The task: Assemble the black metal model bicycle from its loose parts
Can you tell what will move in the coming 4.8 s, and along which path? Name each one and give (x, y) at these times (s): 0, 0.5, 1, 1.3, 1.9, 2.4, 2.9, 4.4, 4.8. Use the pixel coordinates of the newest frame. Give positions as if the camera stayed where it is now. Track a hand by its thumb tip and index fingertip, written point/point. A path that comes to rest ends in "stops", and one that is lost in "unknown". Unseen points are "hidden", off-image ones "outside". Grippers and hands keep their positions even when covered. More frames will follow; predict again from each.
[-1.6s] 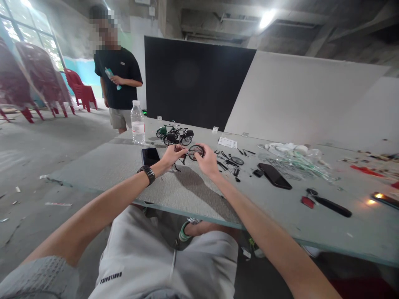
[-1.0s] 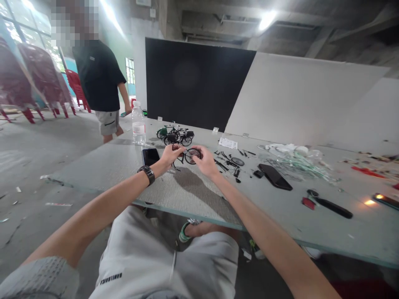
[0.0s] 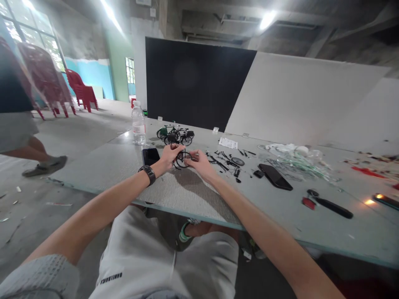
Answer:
black model bicycle frame: (176, 154) (176, 154) (178, 152) (182, 152) (183, 153) (181, 152) (179, 151) (192, 166) (194, 164)
left hand: (187, 146)/(181, 150) (187, 146)/(182, 149) (187, 144)/(181, 149) (189, 146)/(187, 151) (194, 154)/(191, 157) (191, 152)/(191, 154) (190, 150)/(188, 154) (188, 161)/(194, 162) (190, 161)/(195, 161)
right hand: (184, 159)/(190, 155) (182, 158)/(190, 157) (181, 159)/(190, 155) (186, 155)/(195, 152) (189, 155)/(196, 152) (189, 153)/(191, 151) (200, 149)/(197, 150) (230, 164)/(232, 164) (231, 159)/(232, 159)

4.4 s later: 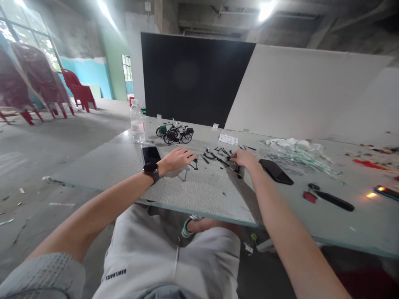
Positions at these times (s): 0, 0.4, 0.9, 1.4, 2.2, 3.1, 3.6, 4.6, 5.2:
black model bicycle frame: (193, 163) (195, 161) (191, 153) (180, 147) (183, 149) (186, 151) (188, 149) (193, 151) (192, 150)
spoked model bicycle wheel: hidden hidden hidden (186, 150) (191, 155) (192, 157) (195, 155) (200, 159) (199, 158)
small black chain and sprocket piece: hidden (232, 152) (219, 147) (213, 147) (203, 149) (198, 147) (197, 147) (202, 150) (200, 150)
left hand: (188, 158)/(195, 159) (190, 158)/(195, 158) (191, 156)/(195, 152) (190, 145)/(188, 145) (194, 147)/(192, 153) (194, 144)/(194, 154) (197, 145)/(197, 153) (204, 154)/(203, 154) (205, 152)/(202, 154)
right hand: (231, 160)/(232, 160) (232, 155)/(232, 155) (220, 147)/(216, 149) (210, 147)/(209, 146) (201, 150)/(200, 148) (197, 147)/(197, 143) (197, 149)/(196, 144) (205, 151)/(202, 147) (202, 155)/(201, 147)

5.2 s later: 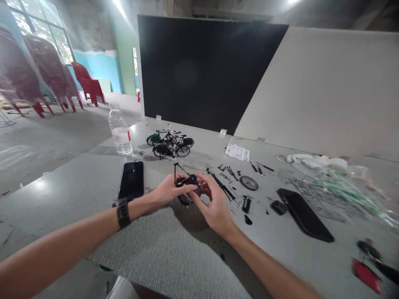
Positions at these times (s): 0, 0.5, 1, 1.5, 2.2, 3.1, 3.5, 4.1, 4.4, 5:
black model bicycle frame: (181, 179) (177, 178) (171, 174) (179, 175) (174, 172) (168, 166) stops
spoked model bicycle wheel: (188, 192) (186, 191) (183, 184) (192, 182) (189, 181) (182, 174) stops
small black chain and sprocket piece: (192, 179) (188, 180) (182, 171) (189, 171) (184, 169) (177, 163) stops
left hand: (197, 186)/(195, 184) (194, 187)/(192, 184) (188, 176)/(187, 176) (196, 175)/(195, 177) (192, 175)/(187, 178) (185, 167)/(178, 171) stops
right hand: (192, 189)/(194, 175) (187, 192)/(190, 174) (187, 195)/(190, 173) (185, 198)/(195, 170) (201, 182)/(205, 161) (196, 187)/(189, 181) (199, 185)/(192, 183) (202, 185)/(202, 186) (201, 184)/(201, 184) (196, 185)/(196, 186)

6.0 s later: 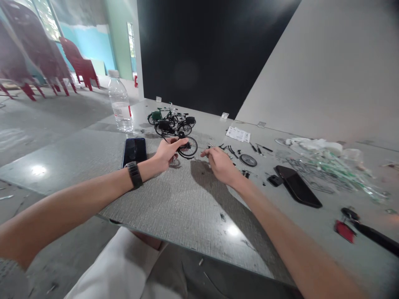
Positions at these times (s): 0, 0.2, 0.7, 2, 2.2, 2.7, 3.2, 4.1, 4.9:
right hand: (209, 153)/(201, 157) (207, 155)/(199, 155) (204, 154)/(196, 156) (187, 160)/(183, 158) (186, 160)/(181, 158) (183, 164)/(178, 162) (182, 164)/(177, 163) (183, 166)/(178, 166) (181, 169)/(173, 165)

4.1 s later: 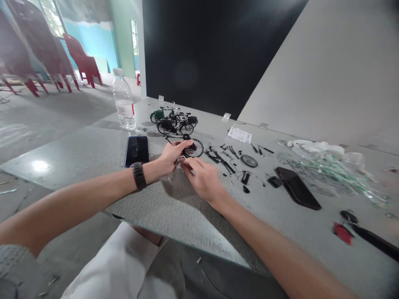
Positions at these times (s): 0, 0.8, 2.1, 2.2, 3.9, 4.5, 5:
spoked model bicycle wheel: (193, 148) (193, 147) (188, 140) (188, 140) hidden (187, 141) (191, 141)
small black chain and sprocket piece: (186, 137) (186, 137) (181, 130) (181, 130) hidden (181, 130) (183, 130)
left hand: (193, 141)/(188, 146) (194, 140)/(188, 146) (190, 131)/(182, 138) (190, 132)/(182, 138) unknown
right hand: (184, 165)/(180, 165) (183, 168)/(175, 164) (192, 164)/(185, 157) (191, 164)/(185, 158) (202, 153)/(203, 155) (202, 154)/(198, 156) (207, 169)/(198, 167)

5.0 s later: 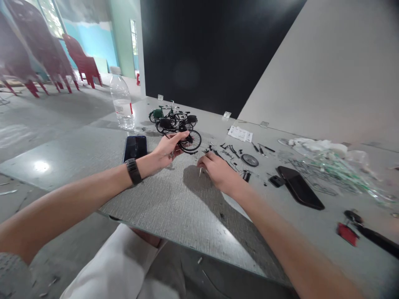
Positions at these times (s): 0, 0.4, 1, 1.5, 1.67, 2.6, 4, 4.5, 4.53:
small thin screwdriver: (201, 169) (203, 164) (207, 155) (207, 154) (208, 155) hidden (200, 165) (205, 159) (205, 159)
left hand: (191, 132)/(187, 136) (193, 134)/(188, 138) (194, 135)/(190, 142) (195, 135)/(187, 143) (195, 135)/(182, 144) (191, 133)/(187, 140) (196, 136)/(183, 146) (193, 132)/(191, 140) (193, 131)/(191, 140)
right hand: (206, 169)/(197, 167) (196, 163)/(193, 165) (190, 158)/(204, 153) (187, 157)/(203, 150) (187, 157)/(204, 148) (186, 165)/(184, 165) (187, 161)/(191, 162) (189, 158)/(206, 157) (189, 158)/(206, 157)

